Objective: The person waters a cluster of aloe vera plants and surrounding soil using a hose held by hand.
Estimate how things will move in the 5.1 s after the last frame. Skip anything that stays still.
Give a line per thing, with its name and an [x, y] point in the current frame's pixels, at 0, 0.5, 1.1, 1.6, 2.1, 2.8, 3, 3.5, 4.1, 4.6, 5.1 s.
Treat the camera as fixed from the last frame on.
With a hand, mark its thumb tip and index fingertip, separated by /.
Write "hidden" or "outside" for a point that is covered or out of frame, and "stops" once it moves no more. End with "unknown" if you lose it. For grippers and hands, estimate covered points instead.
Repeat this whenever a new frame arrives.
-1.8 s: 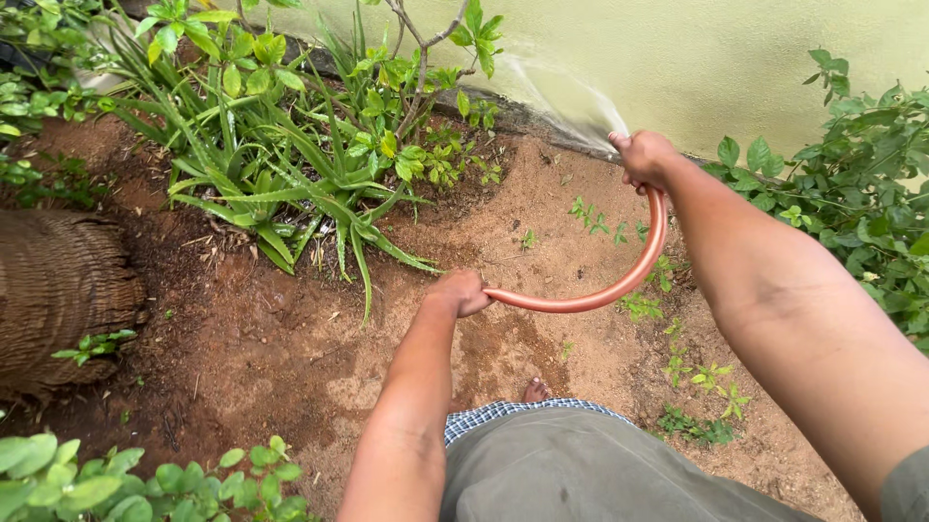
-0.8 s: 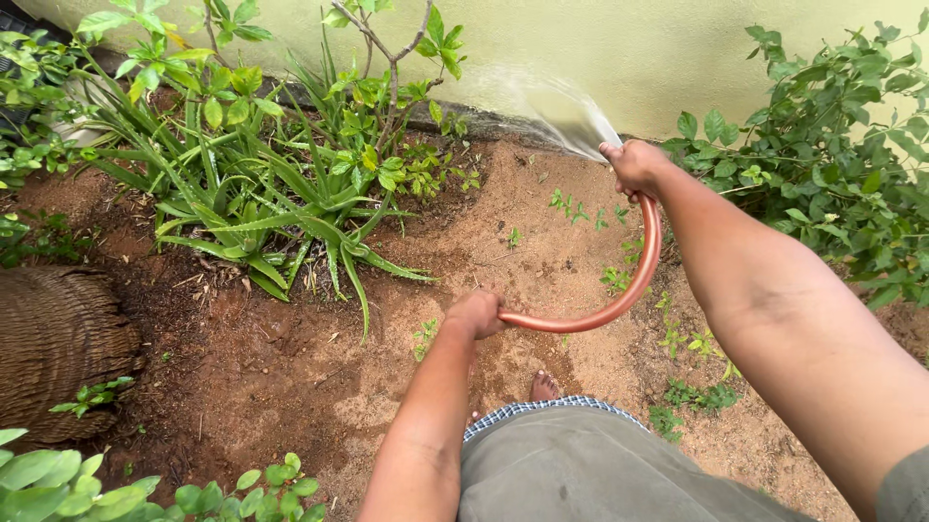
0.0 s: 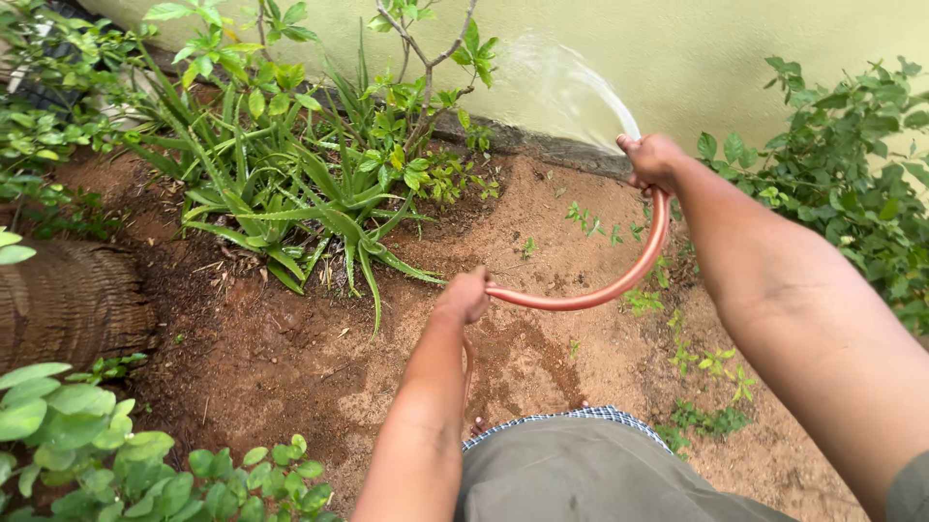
orange garden hose: [598, 299] [600, 290] [600, 298] [616, 289] [614, 286] [611, 288] [610, 291] [614, 295] [611, 296] [601, 301] [599, 300]
left hand: [486, 293]/[491, 291] [481, 275]/[482, 267] [499, 260]/[476, 221] [516, 263]/[504, 215] [507, 268]/[508, 220] [503, 273]/[506, 223] [504, 272]/[506, 224] [507, 272]/[508, 227] [503, 272]/[505, 227] [504, 274]/[498, 229] [504, 276]/[492, 231]
right hand: [622, 141]/[626, 162] [612, 153]/[620, 169] [610, 162]/[619, 176] [627, 142]/[635, 157] [626, 137]/[634, 153] [630, 143]/[639, 160] [631, 146]/[639, 165] [637, 152]/[649, 170] [634, 151]/[646, 172] [623, 156]/[634, 175] [624, 157]/[636, 179]

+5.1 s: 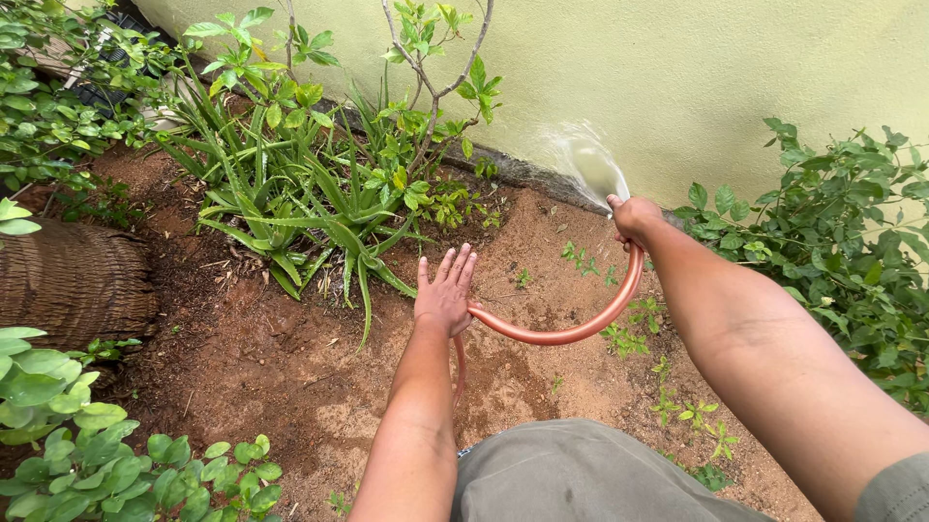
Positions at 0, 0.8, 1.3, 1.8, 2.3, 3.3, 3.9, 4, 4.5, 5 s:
right hand: [610, 197]/[622, 219] [602, 195]/[615, 217] [599, 199]/[615, 218] [594, 203]/[613, 218] [591, 202]/[611, 222] [587, 215]/[608, 219] [592, 220]/[609, 221] stops

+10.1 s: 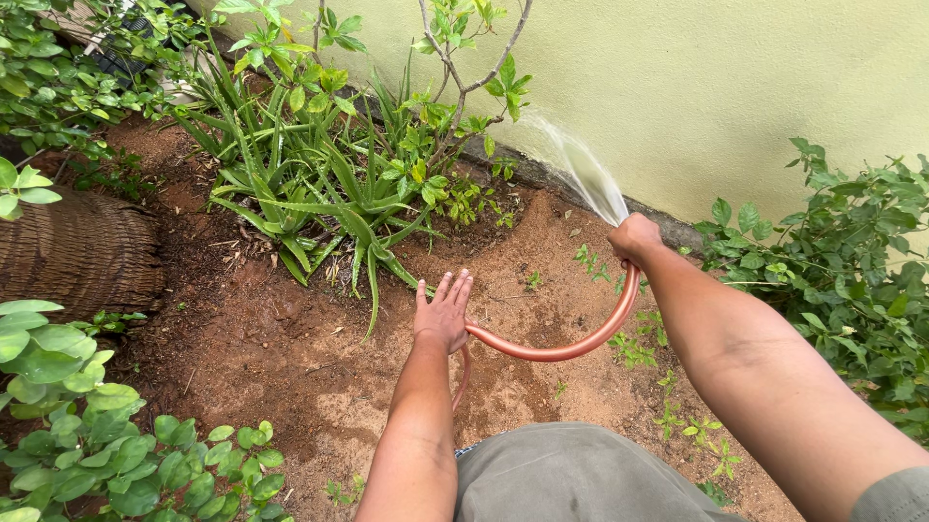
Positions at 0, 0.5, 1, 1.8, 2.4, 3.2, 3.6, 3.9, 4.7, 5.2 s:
orange garden hose: [572, 351] [572, 351] [571, 353] [569, 355] [551, 370] [548, 378] stops
left hand: [471, 322]/[471, 278] [470, 322]/[471, 279] [472, 324]/[471, 281] [463, 329]/[466, 284] [451, 343]/[448, 298] [440, 346]/[443, 305] [440, 347]/[443, 305] [443, 345]/[444, 305] [452, 346]/[451, 306] [454, 351]/[449, 310]
right hand: [619, 238]/[628, 237] [618, 240]/[628, 237] [619, 240]/[629, 238] [613, 242]/[624, 241] [568, 251]/[571, 253] [569, 265]/[577, 259] [570, 265]/[576, 258] [572, 265]/[580, 257] stops

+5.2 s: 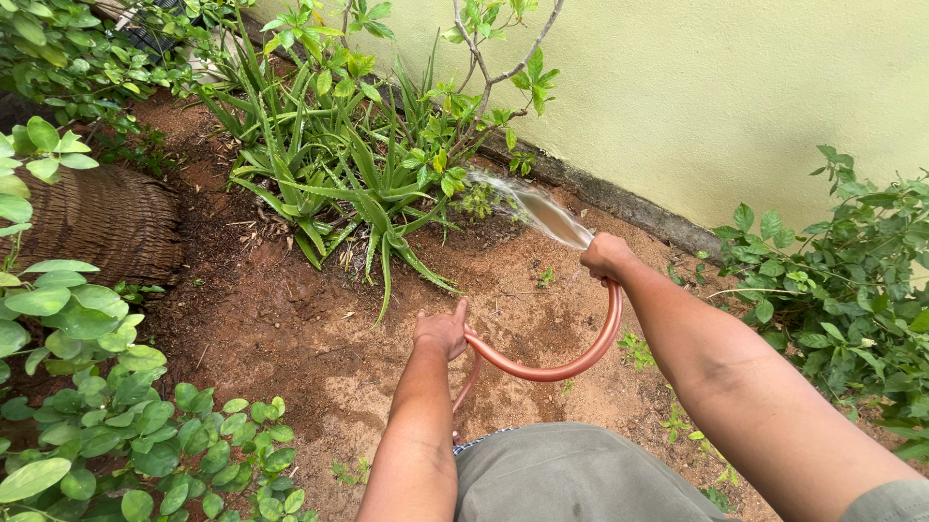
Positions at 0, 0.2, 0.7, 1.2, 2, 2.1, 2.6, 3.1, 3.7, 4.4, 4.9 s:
orange garden hose: [563, 371] [563, 369] [567, 361] [565, 364] [550, 373] [549, 373] [548, 374] [540, 369] [517, 336] [462, 258] [468, 249]
left hand: [465, 337]/[462, 297] [463, 339]/[461, 299] [463, 332]/[455, 323] [464, 338]/[456, 326] [451, 342]/[447, 329] [449, 342]/[446, 329] [445, 339]/[442, 332] [434, 336]/[436, 328] [432, 328]/[433, 328] [457, 297]/[458, 288] [497, 198]/[460, 142]
right hand: [593, 259]/[600, 253] [595, 257]/[604, 250] [623, 245]/[636, 246] [614, 250]/[626, 246] [580, 259]/[588, 250] [580, 259]/[587, 249] [580, 260]/[589, 254] [584, 253]/[593, 251] [570, 213]/[585, 211] [488, 139]/[495, 148] [482, 136]/[487, 145]

